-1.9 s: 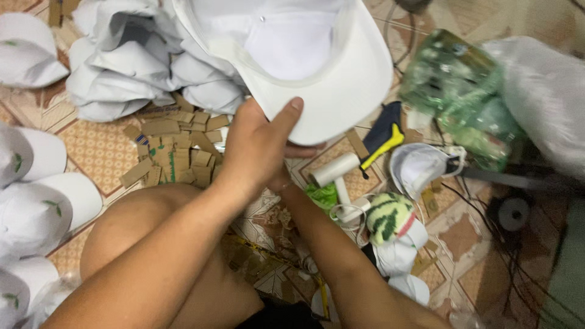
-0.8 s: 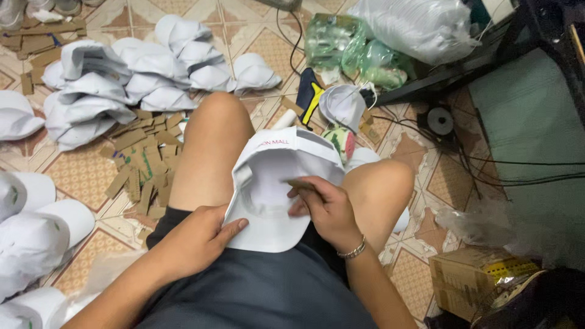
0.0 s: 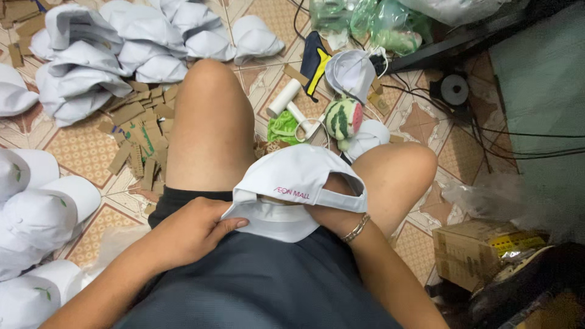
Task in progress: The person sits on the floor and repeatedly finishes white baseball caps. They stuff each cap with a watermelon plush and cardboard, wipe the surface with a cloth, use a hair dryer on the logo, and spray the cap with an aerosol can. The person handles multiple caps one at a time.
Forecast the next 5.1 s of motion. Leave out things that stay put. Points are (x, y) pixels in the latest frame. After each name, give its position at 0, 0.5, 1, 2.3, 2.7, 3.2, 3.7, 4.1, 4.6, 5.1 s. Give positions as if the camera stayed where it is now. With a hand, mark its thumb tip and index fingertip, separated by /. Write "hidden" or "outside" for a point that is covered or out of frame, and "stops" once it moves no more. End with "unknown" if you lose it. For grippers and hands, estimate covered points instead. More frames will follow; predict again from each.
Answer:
white baseball cap: (297, 190) (301, 170) (289, 174) (275, 165) (277, 156) (184, 0) (228, 32) (229, 13) stops
brown cardboard strip: (274, 200) (280, 178) (284, 183) hidden hidden hidden hidden hidden hidden hidden
white baseball cap: (349, 75) (349, 75) (349, 75) (349, 75) (349, 75) (349, 75) (349, 75) (349, 75) (332, 61) (333, 82)
left hand: (244, 224)/(246, 221) (261, 201)/(258, 198) (259, 189)/(239, 162) (307, 233)/(305, 163) (219, 130)/(252, 122) outside (212, 26)/(219, 27) (213, 12)/(219, 18) (299, 93)/(292, 65) (308, 80)/(312, 65)
right hand: (299, 193)/(293, 178) (305, 193)/(289, 173) (329, 167)/(345, 147) (326, 177)/(344, 162) (294, 234)/(282, 232) (392, 155)/(390, 146) (348, 147)/(350, 135) (325, 99)/(331, 100) (335, 61)/(336, 61) (317, 80)/(332, 60)

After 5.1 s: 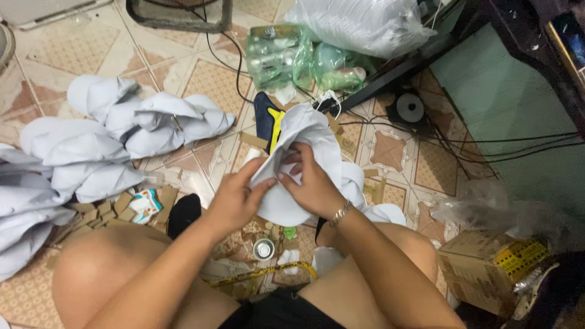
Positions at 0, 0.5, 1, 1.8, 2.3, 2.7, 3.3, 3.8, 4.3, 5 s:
white baseball cap: (297, 169) (262, 176) (245, 145) (276, 169) outside (183, 263) (168, 152) (182, 165) outside outside
watermelon plush toy: (313, 172) (313, 172) (313, 172) (382, 158) (269, 293) (221, 220) (187, 130) (193, 136) hidden hidden
brown and green patterned cloth: (270, 233) (270, 233) (270, 233) (270, 233) (270, 233) (265, 225) (258, 213) (286, 177) outside outside
left hand: (272, 184)/(271, 164) (247, 175)/(249, 154) (221, 157)/(201, 149) (243, 164)/(236, 148) (216, 323)/(213, 300) (156, 244)/(148, 226) (140, 149)/(129, 144) (151, 157)/(141, 148) outside/(234, 318) outside/(224, 317)
right hand: (280, 175)/(290, 147) (267, 162)/(278, 141) (298, 135)/(313, 123) (414, 162)/(419, 124) (257, 326)/(269, 290) (246, 243)/(228, 217) (258, 217)/(268, 210) (322, 160)/(315, 160) outside outside/(263, 328)

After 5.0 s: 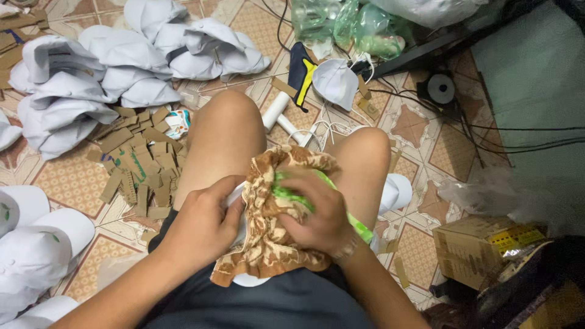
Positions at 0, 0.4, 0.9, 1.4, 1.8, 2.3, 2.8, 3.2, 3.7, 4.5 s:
white baseball cap: (238, 206) (255, 204) (256, 219) (267, 210) (277, 199) (269, 187) (278, 195) (288, 192) (284, 194) (294, 177)
watermelon plush toy: hidden hidden hidden (304, 177) (311, 177) (302, 158) hidden hidden hidden hidden
brown and green patterned cloth: (283, 215) (292, 216) (295, 203) (282, 227) (307, 246) hidden hidden hidden hidden hidden
left hand: (238, 204)/(247, 179) (249, 202)/(257, 189) (259, 234)/(260, 185) (255, 240)/(267, 175) (305, 271)/(277, 189) (280, 252)/(262, 176) (285, 261)/(269, 186) (278, 259)/(273, 188) (280, 262)/(275, 194) (243, 209)/(246, 171)
right hand: (276, 210)/(277, 187) (268, 231)/(263, 201) (295, 206)/(315, 170) (274, 215)/(274, 211) (314, 237)/(313, 213) (280, 217)/(283, 200) (293, 241)/(293, 229) (286, 234)/(281, 219) (271, 246)/(276, 209) (326, 199)/(303, 190)

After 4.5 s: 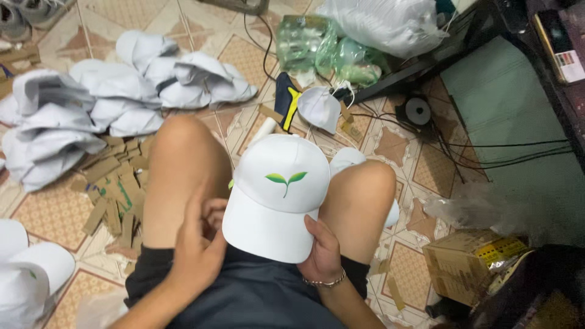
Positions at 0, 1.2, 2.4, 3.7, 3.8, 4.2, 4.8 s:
white baseball cap: (277, 196) (248, 15) (310, 19) (296, 42) (298, 39) (297, 47) (287, 104)
brown and green patterned cloth: hidden hidden outside hidden hidden hidden (290, 59)
white handheld dryer: (265, 130) hidden (419, 81) (373, 107) (384, 96) (385, 96) (386, 125)
left hand: (228, 231)/(229, 194) (219, 44)/(231, 29) (269, 58)/(284, 27) (246, 57)/(268, 35) (245, 57)/(269, 35) (244, 62)/(270, 45) (233, 97)/(258, 87)
right hand: (310, 216)/(288, 208) (265, 146)/(271, 141) (383, 95)/(381, 95) (369, 108)/(368, 104) (371, 106)/(370, 102) (371, 111)/(369, 106) (398, 117)/(394, 112)

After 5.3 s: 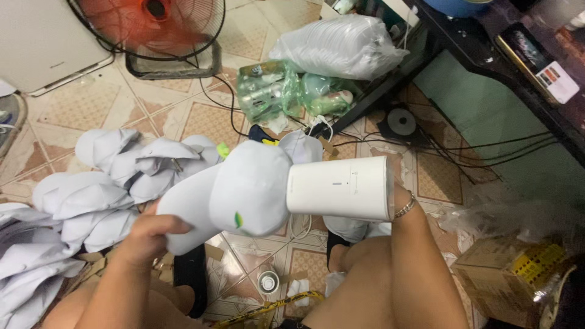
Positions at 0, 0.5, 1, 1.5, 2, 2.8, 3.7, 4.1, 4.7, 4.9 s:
white baseball cap: (233, 194) (232, 188) (228, 190) (230, 190) (224, 189) (214, 177) (217, 171) (214, 170) (213, 168) (217, 175)
watermelon plush toy: hidden (211, 172) (208, 179) (207, 178) (202, 177) (192, 166) (191, 156) hidden hidden hidden
brown and green patterned cloth: (222, 150) (217, 158) (222, 164) (220, 164) (212, 163) (197, 150) (191, 143) hidden hidden hidden
white handheld dryer: (340, 189) (305, 192) (277, 203) (290, 186) (279, 192) (289, 187) (303, 171) (327, 152) (314, 153) (320, 160)
left hand: (181, 228)/(203, 198) (218, 222)/(228, 194) (220, 227)/(234, 193) (218, 229)/(231, 192) (215, 228)/(227, 192) (204, 224)/(209, 184) (204, 220)/(206, 194) (193, 208)/(201, 182) (185, 211)/(201, 178) (179, 217)/(196, 183)
right hand: (355, 181)/(348, 177) (315, 214)/(307, 192) (296, 215)/(290, 192) (298, 208)/(287, 187) (293, 210)/(285, 189) (304, 203)/(295, 183) (312, 189)/(305, 174) (309, 177)/(312, 169) (298, 180)/(299, 169) (307, 176)/(308, 165)

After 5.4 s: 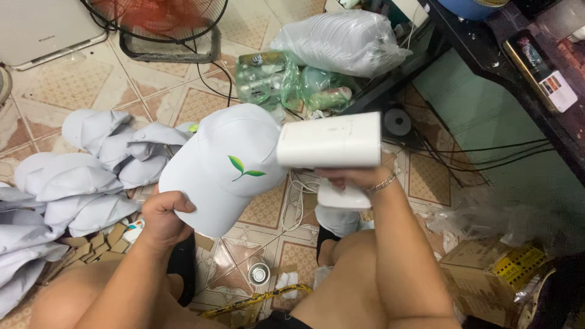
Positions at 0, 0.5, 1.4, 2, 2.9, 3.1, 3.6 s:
white baseball cap: (227, 166) (225, 165) (230, 163) (225, 158) (213, 147) (212, 144) (212, 139)
brown and green patterned cloth: (193, 128) (192, 126) (208, 124) hidden hidden hidden hidden
white handheld dryer: (330, 143) (329, 152) (324, 154) (334, 147) (292, 162) (283, 166) (285, 161)
left hand: (185, 204)/(201, 173) (185, 205)/(200, 180) (196, 208)/(205, 179) (185, 201)/(200, 164) (191, 189)/(203, 153) (196, 187)/(205, 154) (197, 182)/(203, 153)
right hand: (319, 169)/(319, 157) (321, 171)/(320, 159) (324, 172)/(322, 157) (324, 168)/(322, 153) (269, 179)/(272, 183) (259, 181)/(260, 182) (260, 176)/(259, 182)

